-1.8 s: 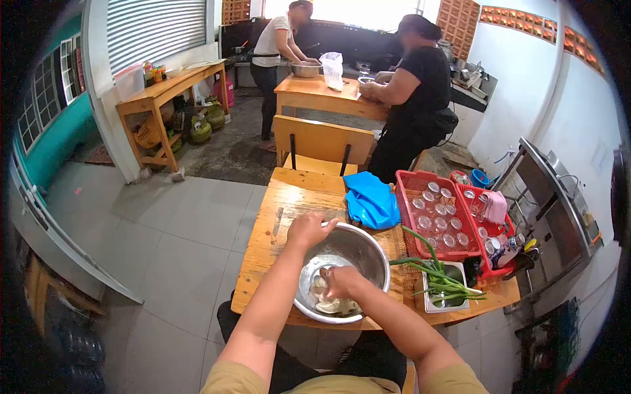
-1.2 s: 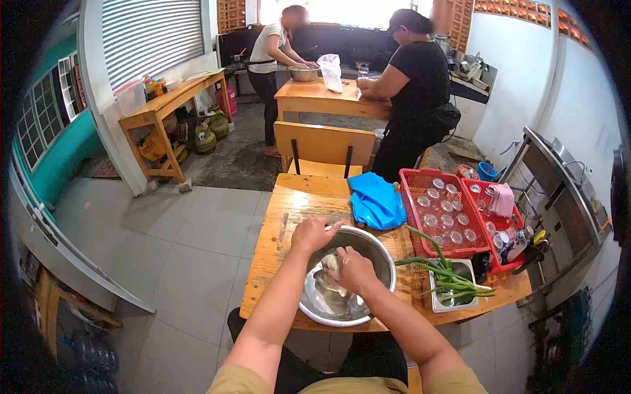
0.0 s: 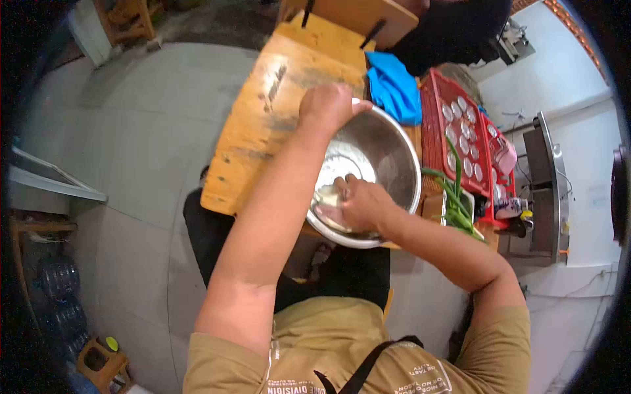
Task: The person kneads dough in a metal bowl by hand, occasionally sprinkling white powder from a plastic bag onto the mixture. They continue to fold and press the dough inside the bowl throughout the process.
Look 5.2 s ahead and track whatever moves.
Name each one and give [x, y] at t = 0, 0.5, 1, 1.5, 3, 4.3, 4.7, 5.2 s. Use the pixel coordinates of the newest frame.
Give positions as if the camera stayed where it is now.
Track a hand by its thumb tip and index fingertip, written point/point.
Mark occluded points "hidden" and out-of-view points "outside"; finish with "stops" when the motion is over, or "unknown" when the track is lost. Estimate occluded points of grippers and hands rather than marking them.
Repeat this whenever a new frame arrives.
pale dough ball: [330, 203] [345, 154] [326, 196] [330, 170] [351, 181] [353, 174] [334, 191] [338, 181]
right hand: [320, 207]/[340, 184] [349, 136]/[361, 134] [313, 199]/[338, 171] [332, 140]/[343, 146] [357, 178]/[359, 135] [372, 163]/[386, 153] [327, 206]/[323, 164] [323, 151]/[335, 142]

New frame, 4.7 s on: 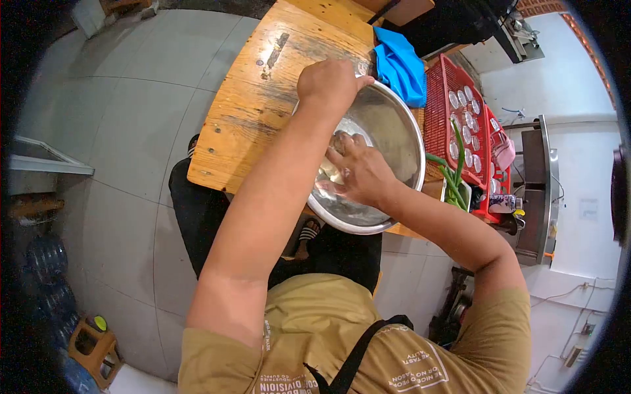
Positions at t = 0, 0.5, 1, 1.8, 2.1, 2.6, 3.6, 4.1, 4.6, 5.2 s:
pale dough ball: [332, 169] [337, 158] [368, 186] [348, 144] [344, 176] [320, 183] [337, 150] [333, 142] [404, 128] [342, 175]
left hand: [371, 80]/[343, 76] [372, 76]/[344, 76] [374, 80]/[342, 77] [371, 78]/[341, 77] [359, 71]/[334, 69] [311, 104]/[309, 84] [309, 102]/[307, 85] stops
right hand: [323, 184]/[322, 139] [323, 125]/[337, 116] [362, 186]/[374, 141] [346, 110]/[360, 115] [376, 160]/[382, 152] [308, 189]/[312, 146] [345, 158]/[346, 116] [317, 130]/[324, 108] [412, 110]/[415, 98] [341, 165]/[367, 120]

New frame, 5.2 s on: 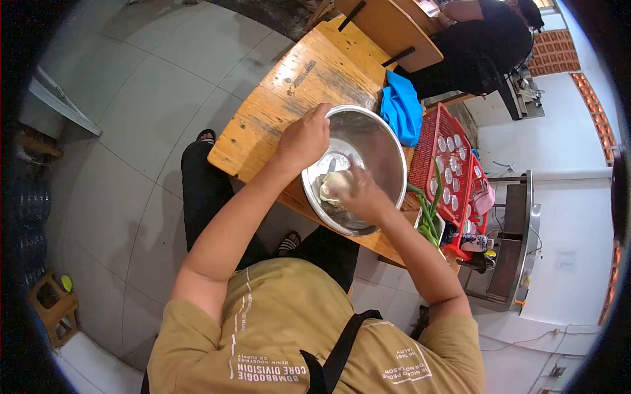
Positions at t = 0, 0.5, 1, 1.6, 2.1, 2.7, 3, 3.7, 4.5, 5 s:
pale dough ball: [336, 186] [330, 174] [334, 176] [327, 175] [330, 167] [329, 185] [326, 195] [336, 183] [330, 197] [328, 182]
right hand: [337, 177]/[364, 147] [325, 150]/[340, 149] [360, 177]/[362, 152] [314, 166]/[322, 149] [319, 135]/[330, 138] [318, 174]/[325, 146] [315, 190]/[312, 179] [309, 149]/[315, 141] [316, 196]/[309, 182] [321, 135]/[325, 142]

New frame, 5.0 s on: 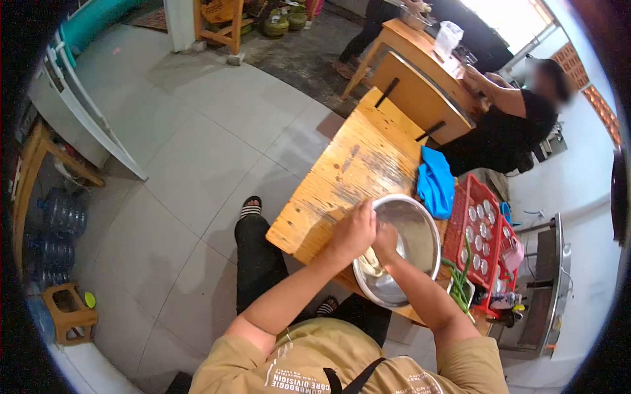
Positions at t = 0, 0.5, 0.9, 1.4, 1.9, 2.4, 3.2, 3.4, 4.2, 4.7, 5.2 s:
pale dough ball: [371, 260] [368, 255] [369, 253] [380, 248] [372, 265] [372, 251] [379, 244] [371, 255] [363, 244] [369, 250] [361, 257]
large metal mixing bowl: [396, 250] [399, 251] [400, 248] [399, 251] [401, 250] [401, 251] [392, 246] [390, 244] [387, 236] [388, 242] [392, 244]
left hand: [374, 209]/[371, 196] [376, 209]/[373, 198] [375, 210]/[373, 199] [374, 209]/[371, 197] [374, 209]/[371, 196] [373, 209]/[370, 197] [351, 235]/[338, 206] [350, 235]/[344, 207] [351, 238]/[344, 209] [352, 233]/[343, 207] [351, 235]/[350, 209]
right hand: [367, 219]/[369, 224] [363, 255]/[372, 231] [364, 223]/[370, 224] [386, 222]/[381, 220] [368, 266]/[396, 236] [374, 232]/[383, 231] [388, 219]/[398, 210] [377, 239]/[382, 239] [356, 216]/[362, 225] [376, 235]/[375, 229] [356, 264]/[351, 243]

